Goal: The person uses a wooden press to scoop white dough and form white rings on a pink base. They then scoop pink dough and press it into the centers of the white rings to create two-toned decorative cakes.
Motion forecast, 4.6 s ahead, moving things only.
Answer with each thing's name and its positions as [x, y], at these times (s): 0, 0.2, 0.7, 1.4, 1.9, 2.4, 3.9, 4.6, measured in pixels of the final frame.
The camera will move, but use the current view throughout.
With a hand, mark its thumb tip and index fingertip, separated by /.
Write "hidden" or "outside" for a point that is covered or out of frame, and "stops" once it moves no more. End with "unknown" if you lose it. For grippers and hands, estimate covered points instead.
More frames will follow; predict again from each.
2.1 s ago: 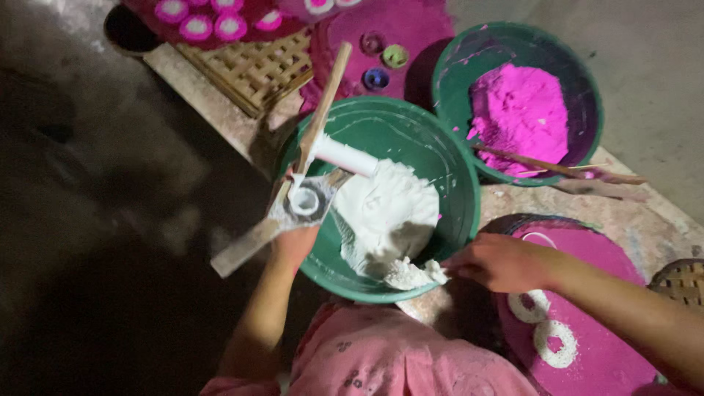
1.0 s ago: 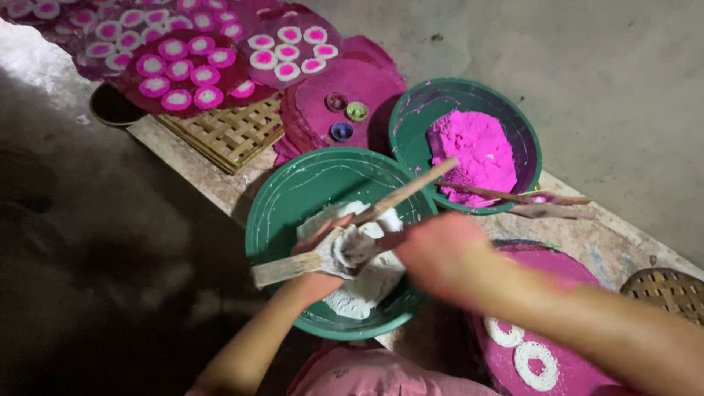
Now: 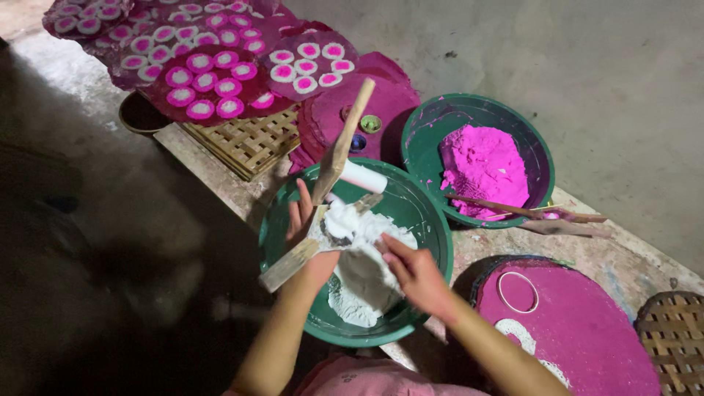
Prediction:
wooden dough press with brass barrel and white plunger: [333, 223] [306, 208] [318, 227] [404, 251] [510, 384] [563, 348] outside [607, 388]
flat wooden spatula: [372, 236] [357, 266] [411, 230] [348, 241] stops
round tray with pink mesh liner: [563, 332] [563, 332] [563, 332] [563, 332] [563, 332] [563, 332] [554, 349] [570, 353]
left hand: [344, 226]/[328, 190] [319, 218]/[282, 180] [340, 221]/[306, 195] [396, 300]/[415, 289] [494, 395]/[499, 359] [537, 361]/[553, 324] [467, 327]/[464, 294] [542, 293]/[566, 279]
right hand: [385, 254]/[382, 235] [382, 279]/[374, 260] [435, 259]/[423, 239] [480, 250]/[458, 194] outside outside/[585, 369] outside outside

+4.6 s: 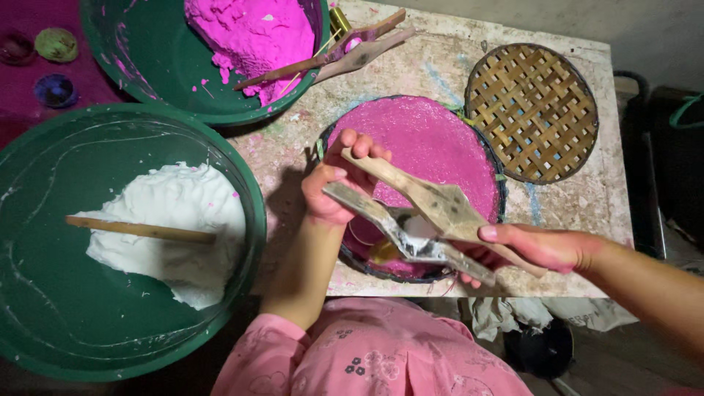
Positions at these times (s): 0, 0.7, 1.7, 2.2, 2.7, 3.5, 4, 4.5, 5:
wooden dough press with brass barrel and white plunger: [427, 223] [394, 207] [427, 184] [493, 191] [520, 195] [407, 210] [364, 183] [376, 167] [386, 177]
thin white ring mold: [368, 225] [368, 225] [368, 225] [385, 228] [364, 194] stops
left hand: [334, 173]/[350, 140] [309, 154]/[319, 154] [338, 135]/[373, 119] [377, 249]/[367, 185] [334, 177]/[322, 139] [312, 151]/[360, 122] [256, 134]/[285, 142] [282, 117]/[300, 127] [295, 132]/[309, 140]
right hand: [481, 227]/[452, 262] [429, 219]/[434, 256] [472, 201]/[465, 218] [553, 229]/[477, 229] [574, 241]/[483, 227] [456, 215]/[431, 242] [398, 191]/[403, 208] [404, 181]/[409, 177] [411, 186]/[421, 196]

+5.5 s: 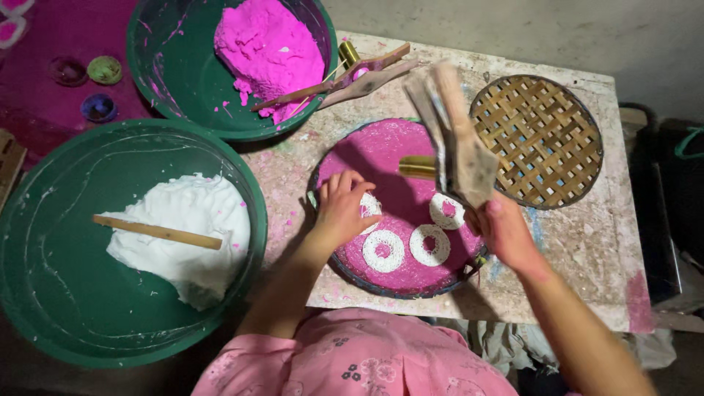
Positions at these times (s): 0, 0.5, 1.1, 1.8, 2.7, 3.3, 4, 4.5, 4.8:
wooden dough press with brass barrel and white plunger: [462, 167] [531, 214] [532, 220] [530, 220] [232, 364] [99, 305] [56, 299] [63, 272] [60, 290]
flat wooden spatula: [157, 232] [157, 232] [157, 232] [157, 232] [157, 232] [157, 232] [156, 232] [155, 231] [119, 231]
thin white ring mold: [361, 212] [369, 216] [364, 215] [366, 171] [360, 164] stops
left hand: [380, 219]/[369, 187] [384, 211]/[381, 208] [365, 203]/[366, 198] [376, 201]/[353, 132] [219, 349]/[234, 325] [75, 346]/[105, 317] [65, 334]/[85, 319] [89, 305]/[104, 287] [94, 297]/[44, 260]
right hand: [494, 200]/[467, 210] [551, 261]/[504, 253] [552, 267]/[503, 246] [549, 258]/[489, 249] [261, 386]/[288, 338] [215, 254]/[194, 222] [212, 211]/[196, 199] [178, 246]/[164, 222] [144, 230]/[122, 218]

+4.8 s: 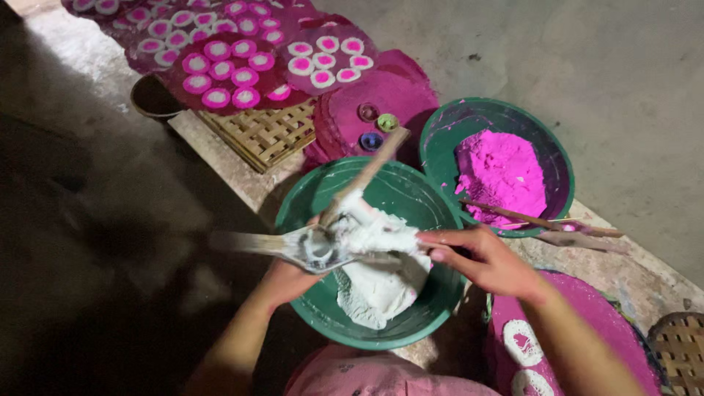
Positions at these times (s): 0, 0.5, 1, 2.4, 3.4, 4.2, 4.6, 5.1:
wooden dough press with brass barrel and white plunger: [321, 244] [338, 254] [323, 220] [499, 388] outside outside outside [558, 347]
flat wooden spatula: [405, 239] [367, 260] [357, 258] [360, 294] stops
thin white ring mold: [545, 301] [545, 301] [545, 301] [545, 301] [545, 301] [531, 356] stops
round tray with pink mesh liner: [574, 346] [574, 346] [574, 346] [574, 346] [555, 370] [572, 377] stops
left hand: [336, 264]/[326, 219] [351, 269]/[346, 228] [333, 229]/[302, 180] [464, 391]/[488, 356] [506, 290]/[513, 280] [506, 387]/[526, 366] [538, 285]/[602, 301] [496, 252]/[508, 265]
right hand: [433, 251]/[417, 233] [397, 286]/[382, 270] [378, 282]/[365, 253] outside outside outside outside [595, 383]/outside

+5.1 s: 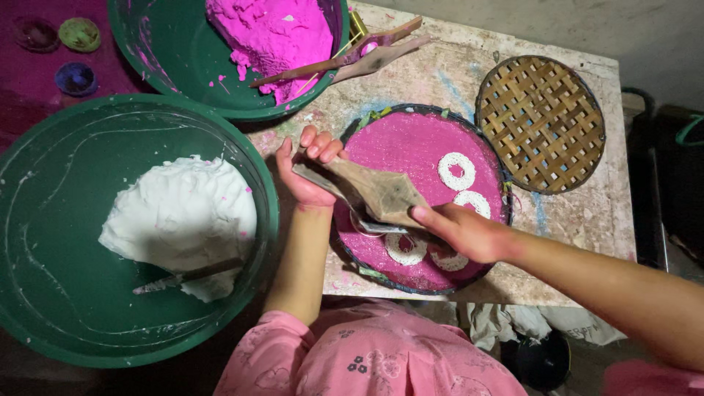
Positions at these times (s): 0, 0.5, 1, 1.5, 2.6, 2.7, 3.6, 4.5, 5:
wooden dough press with brass barrel and white plunger: [382, 198] [399, 186] [392, 204] [515, 180] [486, 227] [486, 213] [453, 178] [568, 228] [462, 230]
thin white ring mold: [371, 217] [371, 217] [371, 217] [375, 216] [444, 212] [444, 212] [444, 212] [437, 205] [413, 188]
left hand: [284, 140]/[303, 147] [312, 133]/[326, 136] [308, 152]/[322, 157] [374, 242]/[375, 183] [421, 137]/[469, 134] [400, 121]/[445, 136] [383, 113]/[396, 129] [439, 231]/[444, 171] [441, 265]/[447, 225]
right hand: [418, 212]/[425, 241] [427, 203]/[429, 215] [422, 212]/[429, 238] [566, 216]/[505, 222] [526, 240]/[495, 267] [516, 223]/[506, 262] [480, 194]/[481, 202] [614, 272]/[556, 281] [502, 286]/[489, 252]

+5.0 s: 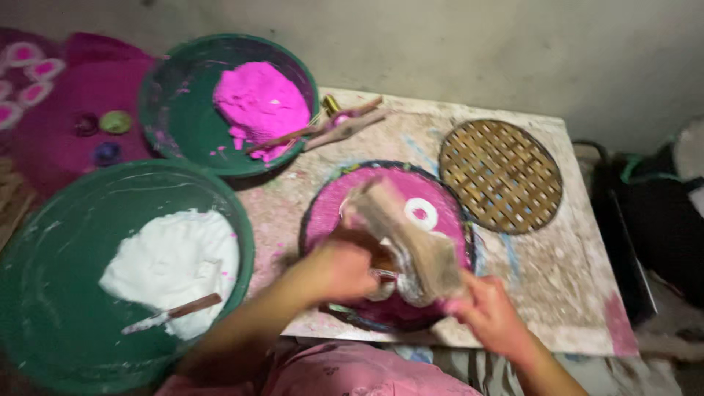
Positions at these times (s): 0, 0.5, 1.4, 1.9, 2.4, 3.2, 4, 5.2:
wooden dough press with brass barrel and white plunger: [409, 255] [269, 369] [110, 275] [17, 331] [22, 327] [146, 292] [114, 303] [115, 298]
flat wooden spatula: [172, 315] [172, 315] [172, 315] [172, 311] [189, 282] [154, 278] [71, 302] [97, 306]
thin white ring mold: [376, 228] [355, 216] stops
left hand: [391, 287]/[397, 252] [248, 380]/[268, 357] [126, 304]/[139, 289] [46, 309]/outside [50, 308]/outside [154, 306]/[115, 263] [138, 306]/[119, 274] [144, 301]/[90, 254]
right hand: [448, 305]/[440, 277] [287, 388]/[307, 338] [171, 244]/[126, 215] [196, 303]/[186, 296] [215, 276]/[213, 274] [177, 274]/[184, 275] [122, 279]/[122, 266] [138, 300]/[128, 291]

